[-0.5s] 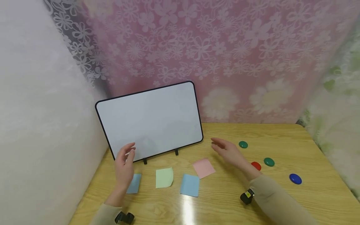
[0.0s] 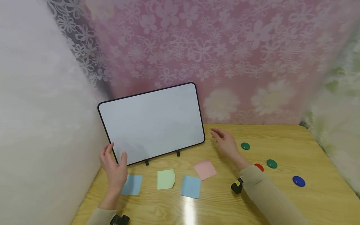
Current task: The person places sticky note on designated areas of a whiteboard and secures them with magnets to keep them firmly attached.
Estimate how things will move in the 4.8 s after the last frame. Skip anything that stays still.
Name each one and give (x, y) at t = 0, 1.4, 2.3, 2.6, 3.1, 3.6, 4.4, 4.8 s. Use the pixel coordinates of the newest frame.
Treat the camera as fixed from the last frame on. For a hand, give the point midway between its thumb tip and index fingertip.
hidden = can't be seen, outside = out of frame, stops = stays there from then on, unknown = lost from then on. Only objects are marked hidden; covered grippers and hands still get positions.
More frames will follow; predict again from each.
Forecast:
black-framed whiteboard: (153, 124) (153, 125) (155, 125) (158, 124) (162, 124) (170, 123) (179, 121) (185, 120)
left hand: (124, 148) (118, 151) (119, 150) (121, 148) (125, 146) (131, 143) (141, 140) (145, 137)
right hand: (215, 131) (204, 121) (207, 123) (209, 124) (214, 126) (221, 126) (229, 126) (234, 126)

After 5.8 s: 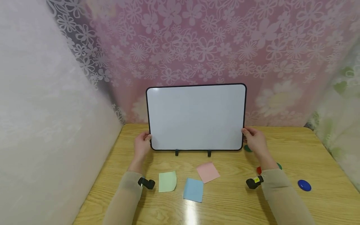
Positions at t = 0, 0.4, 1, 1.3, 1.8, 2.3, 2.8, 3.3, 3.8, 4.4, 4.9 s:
left hand: (155, 134) (156, 132) (156, 132) (156, 132) (157, 135) (156, 145) (154, 162) (145, 174) (145, 179) (145, 184) (145, 184)
right hand: (246, 127) (246, 128) (246, 128) (246, 128) (251, 134) (251, 144) (254, 147) stops

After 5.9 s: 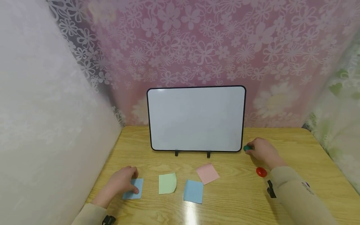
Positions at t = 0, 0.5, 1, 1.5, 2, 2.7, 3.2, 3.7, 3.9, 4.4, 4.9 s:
blue sticky note: (133, 189) (133, 188) (133, 189) (133, 189) (132, 189) (132, 189) (132, 189) (132, 188) (132, 187) (134, 183) (139, 177)
left hand: (141, 185) (141, 185) (139, 184) (136, 184) (134, 185) (134, 185) (135, 184) (134, 184) (134, 183) (135, 179) (138, 174)

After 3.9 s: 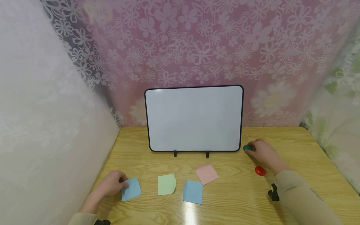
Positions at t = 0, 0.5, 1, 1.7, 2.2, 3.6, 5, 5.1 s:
blue sticky note: (131, 189) (133, 184) (137, 178) (141, 167) (147, 157) (149, 152) (162, 147) (163, 147)
round green magnet: (247, 148) (249, 148) (250, 147) (253, 142) (254, 143) (251, 141) (223, 144) (220, 145)
left hand: (132, 184) (133, 180) (137, 175) (140, 166) (146, 158) (150, 154) (163, 149) (163, 149)
right hand: (249, 149) (251, 149) (251, 147) (255, 142) (256, 142) (253, 141) (225, 145) (222, 146)

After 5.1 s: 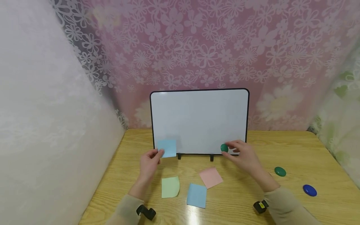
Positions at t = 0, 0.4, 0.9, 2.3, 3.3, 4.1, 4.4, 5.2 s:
blue sticky note: (167, 149) (170, 148) (176, 145) (172, 133) (173, 126) (172, 119) (170, 117) (170, 112)
round green magnet: (224, 148) (216, 150) (209, 148) (197, 131) (188, 128) (184, 120) (181, 115) (177, 108)
left hand: (167, 151) (170, 149) (177, 147) (173, 134) (173, 128) (172, 120) (170, 118) (171, 114)
right hand: (227, 150) (219, 152) (211, 149) (200, 133) (191, 130) (187, 121) (185, 117) (180, 108)

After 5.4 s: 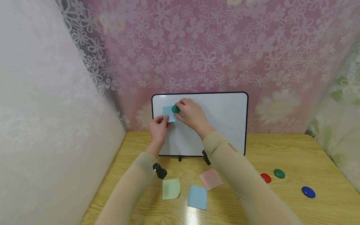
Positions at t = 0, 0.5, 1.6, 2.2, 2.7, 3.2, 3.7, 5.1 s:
left hand: (172, 115) (171, 113) (171, 112) (171, 112) (171, 112) (171, 113) (169, 116) (168, 126)
right hand: (179, 110) (177, 109) (175, 107) (175, 106) (174, 106) (173, 106) (176, 105) (193, 119)

